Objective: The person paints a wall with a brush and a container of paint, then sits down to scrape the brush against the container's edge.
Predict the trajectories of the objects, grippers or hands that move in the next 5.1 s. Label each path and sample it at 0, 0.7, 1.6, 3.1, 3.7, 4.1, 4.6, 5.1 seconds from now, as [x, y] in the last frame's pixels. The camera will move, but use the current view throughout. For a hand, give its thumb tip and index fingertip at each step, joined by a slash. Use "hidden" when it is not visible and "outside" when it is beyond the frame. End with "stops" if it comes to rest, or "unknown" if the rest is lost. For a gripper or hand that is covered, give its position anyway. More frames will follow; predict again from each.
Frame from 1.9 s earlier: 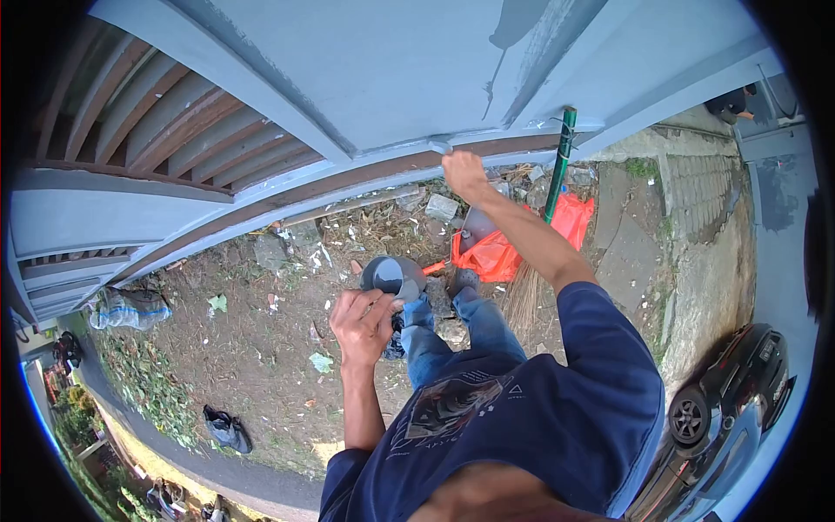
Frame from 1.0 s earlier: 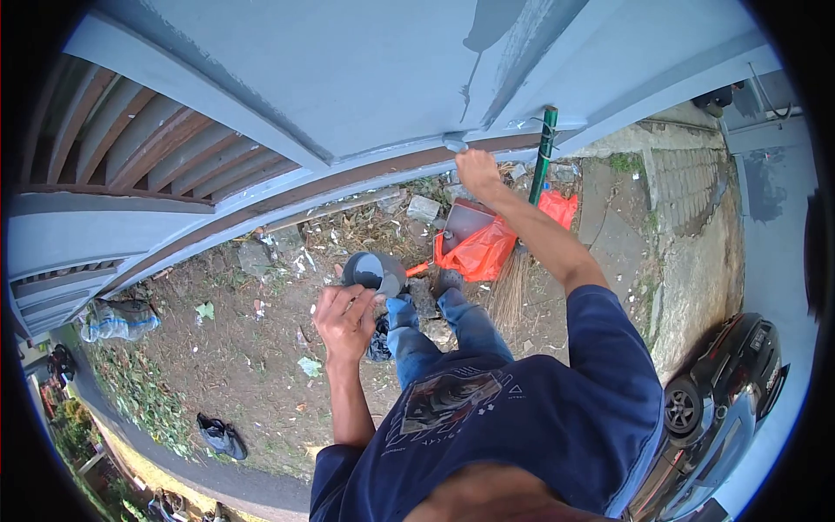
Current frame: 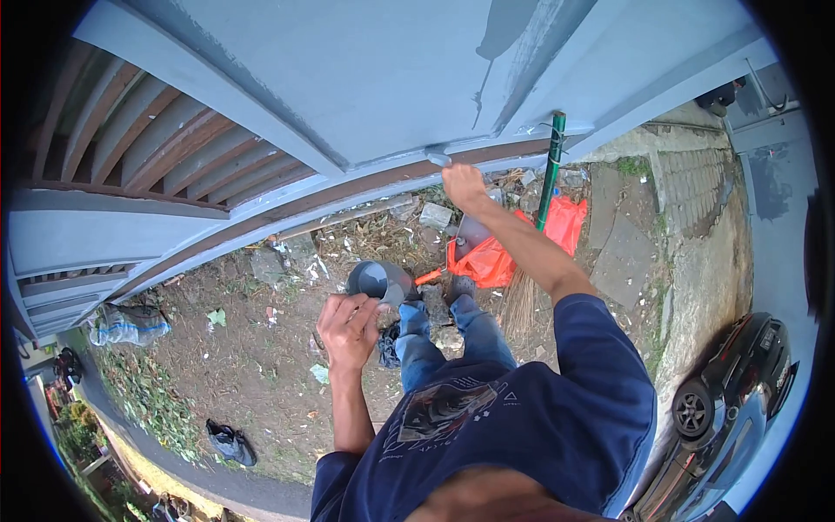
paintbrush: [442, 162] [535, 193] [562, 330] [498, 335] [466, 302] [449, 284] [451, 227] [440, 216]
small gray paint container: [378, 283] [369, 296] [433, 292] [456, 316] [447, 313] [433, 295] [428, 278] [422, 265]
left hand: [381, 306]/[376, 299] [371, 319]/[365, 313] [401, 309]/[416, 307] [432, 334]/[443, 327] [427, 327]/[427, 321] [415, 317]/[422, 310] [414, 296]/[420, 287] [409, 285]/[413, 277]
right hand: [452, 175]/[453, 177] [532, 208]/[535, 211] [624, 348]/[631, 320] [534, 318]/[546, 291] [481, 319]/[471, 293] [460, 271]/[462, 249] [456, 297]/[462, 276] [433, 281]/[428, 268]

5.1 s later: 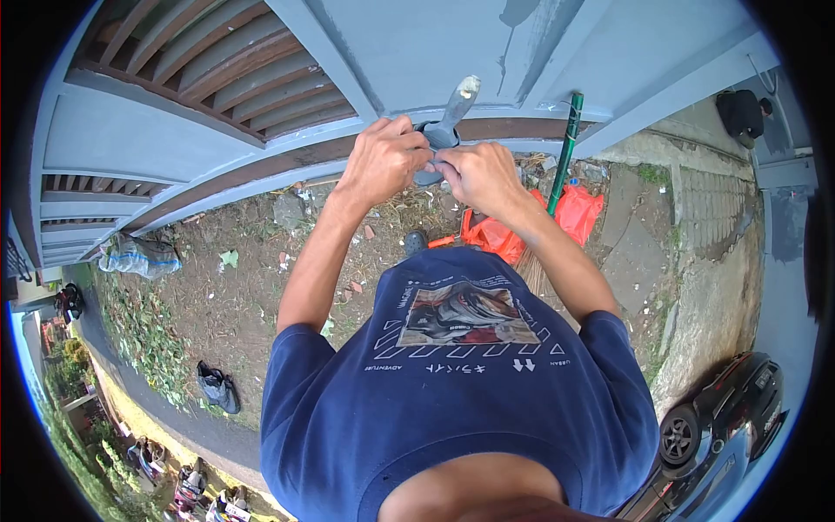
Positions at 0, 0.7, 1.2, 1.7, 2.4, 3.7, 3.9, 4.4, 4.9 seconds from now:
paintbrush: [454, 112] [451, 101] [450, 112] [440, 111] [444, 112] [428, 150] [421, 164] [431, 181] [453, 167]
small gray paint container: [434, 150] [428, 145] [426, 155] [417, 152] [418, 153] [411, 172] stops
left hand: [421, 167]/[426, 158] [435, 179]/[392, 125] [448, 185]/[407, 136] [434, 179]/[391, 141] [432, 179]/[406, 148] [400, 193]/[391, 179] [395, 199]/[387, 187] [392, 201]/[384, 185] [396, 195]/[386, 182]
right hand: [442, 165]/[439, 157] [448, 161]/[441, 155] [447, 172]/[437, 166] [444, 173]/[428, 164] [438, 171]/[425, 166] [402, 146]/[435, 144] [401, 159]/[425, 159] [411, 172]/[424, 173] [458, 156]/[470, 168]

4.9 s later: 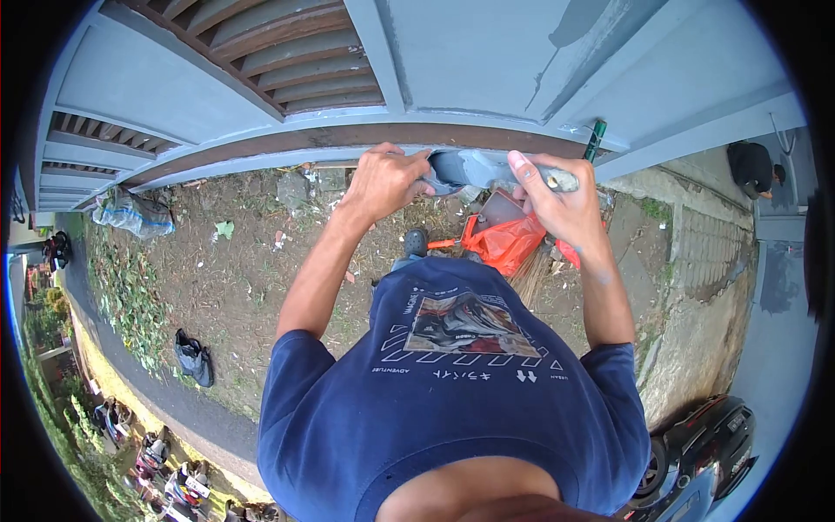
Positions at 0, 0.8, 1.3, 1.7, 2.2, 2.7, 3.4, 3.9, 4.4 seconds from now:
paintbrush: [502, 171] [498, 167] [483, 154] [463, 143] [438, 127] [420, 135] [415, 144] [425, 147] outside
small gray paint container: [446, 172] [437, 166] [419, 152] [402, 145] [390, 143] [383, 139] [378, 136] [382, 137] [375, 122]
left hand: [429, 189]/[422, 174] [425, 181]/[415, 164] [412, 169]/[401, 151] [393, 161]/[383, 143] [382, 160]/[372, 142] [375, 155]/[366, 134] [373, 155]/[362, 134] [375, 152]/[366, 135] [368, 138]/[356, 123]
right hand: [511, 161]/[516, 175] [523, 161]/[513, 165] [527, 154]/[513, 152] [509, 146]/[493, 143] [486, 135]/[478, 127] [469, 157]/[459, 146] [453, 169]/[448, 156] [454, 164]/[452, 154] [619, 21]/[628, 11]

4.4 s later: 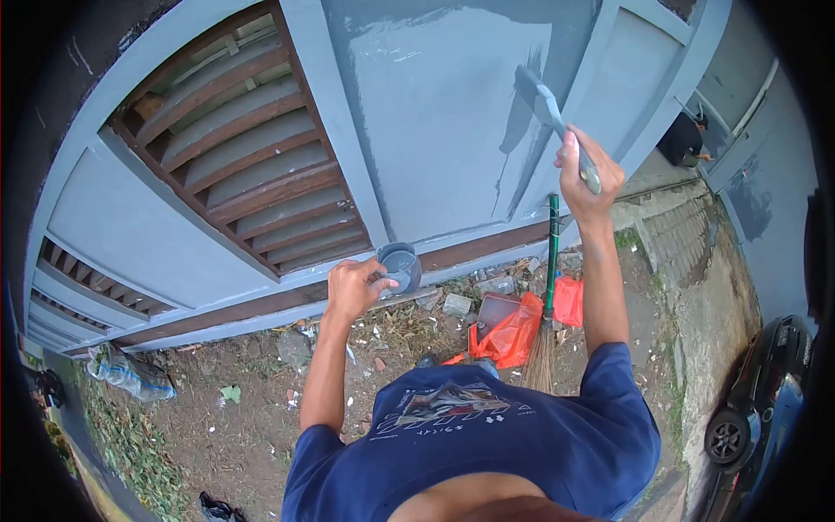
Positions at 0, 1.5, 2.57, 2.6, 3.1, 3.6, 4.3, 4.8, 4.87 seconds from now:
paintbrush: [553, 117] [493, 85] [559, 91] [548, 92] [488, 116] [450, 124] [576, 97] [453, 107] [489, 91]
small gray paint container: [398, 269] [365, 309] [361, 321] [362, 321] [378, 318] [379, 325] [377, 319] [377, 313] [377, 311]
left hand: [395, 284]/[381, 273] [365, 329]/[348, 321] [363, 339]/[346, 334] [365, 339]/[347, 334] [379, 334]/[362, 330] [379, 346]/[362, 339] [377, 338]/[361, 333] [376, 330]/[361, 325] [377, 329]/[360, 323]
right hand: [567, 137]/[570, 125] [504, 119]/[511, 103] [549, 112]/[559, 103] [541, 115]/[551, 106] [498, 150]/[506, 134] [454, 161]/[464, 145] [572, 119]/[581, 111] [468, 139]/[476, 120] [504, 126]/[514, 110]

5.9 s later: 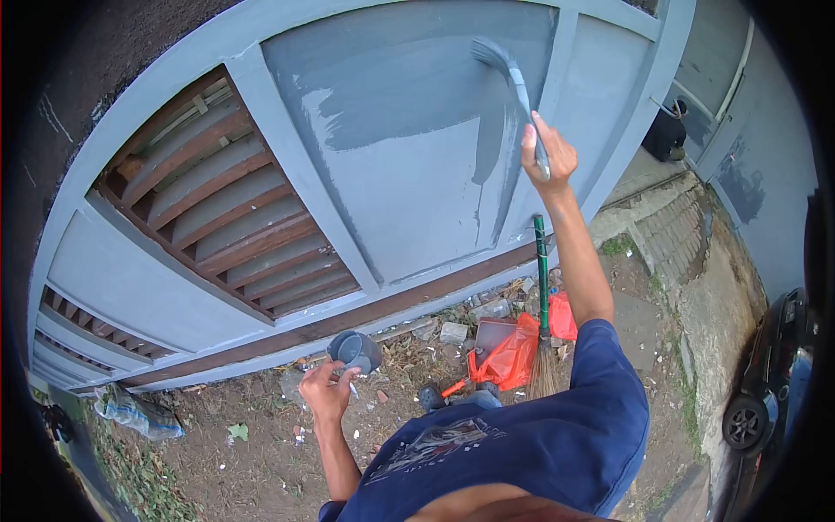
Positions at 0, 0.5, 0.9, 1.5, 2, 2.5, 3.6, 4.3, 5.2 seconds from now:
paintbrush: [523, 98] [538, 142] [506, 222] [578, 63] [537, 156] [567, 60] [409, 136] [506, 136] [512, 221]
small gray paint container: [354, 354] [376, 348] [378, 355] [368, 349] [384, 339] [391, 331] [371, 347] [356, 338] [377, 337]
left hand: [356, 370]/[340, 365] [375, 364]/[359, 357] [375, 373]/[362, 367] [367, 368]/[351, 360] [382, 357]/[368, 352] [394, 351]/[376, 345] [373, 363]/[357, 360] [356, 357]/[342, 351] [377, 355]/[363, 349]
right hand: [529, 125]/[536, 113] [534, 163]/[542, 154] [504, 232]/[510, 226] [575, 65]/[580, 61] [538, 170]/[541, 163] [567, 75]/[572, 69] [415, 163]/[420, 146] [513, 151]/[502, 143] [514, 235]/[517, 233]

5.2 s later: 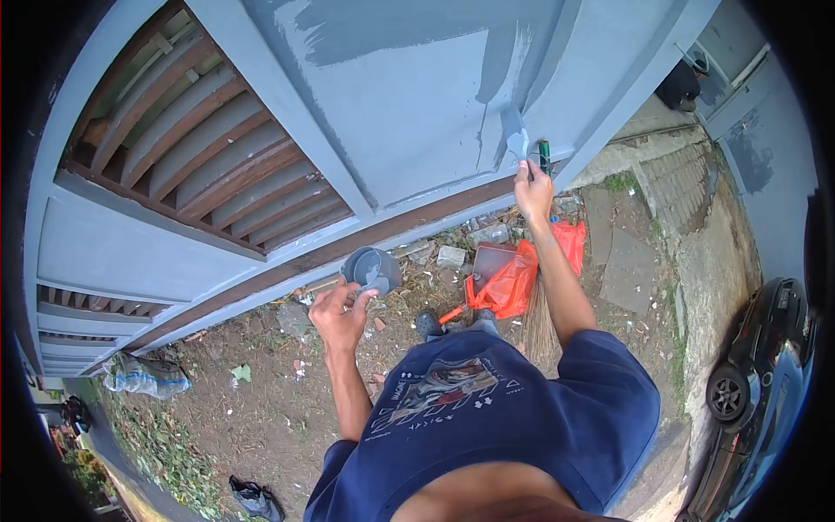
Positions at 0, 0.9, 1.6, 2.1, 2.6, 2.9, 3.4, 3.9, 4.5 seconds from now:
paintbrush: [521, 145] [567, 82] outside [328, 42] outside [342, 58] outside outside [340, 63]
small gray paint container: [370, 271] [353, 288] [337, 284] [336, 292] [338, 304] [342, 306] [358, 293] [367, 288] [367, 291]
left hand: [372, 292]/[356, 286] [356, 308]/[339, 303] [343, 303]/[326, 298] [342, 312]/[324, 310] [342, 322]/[323, 320] [346, 325]/[328, 322] [365, 314]/[345, 310] [373, 308]/[354, 306] [376, 311]/[357, 310]
right hand: [523, 161]/[526, 158] [555, 108]/[548, 112] [525, 26]/[510, 33] [347, 76]/[345, 82] [484, 31]/[478, 37] [367, 95]/[368, 92] [507, 4]/[500, 9] outside/[515, 2] [365, 100]/[367, 94]

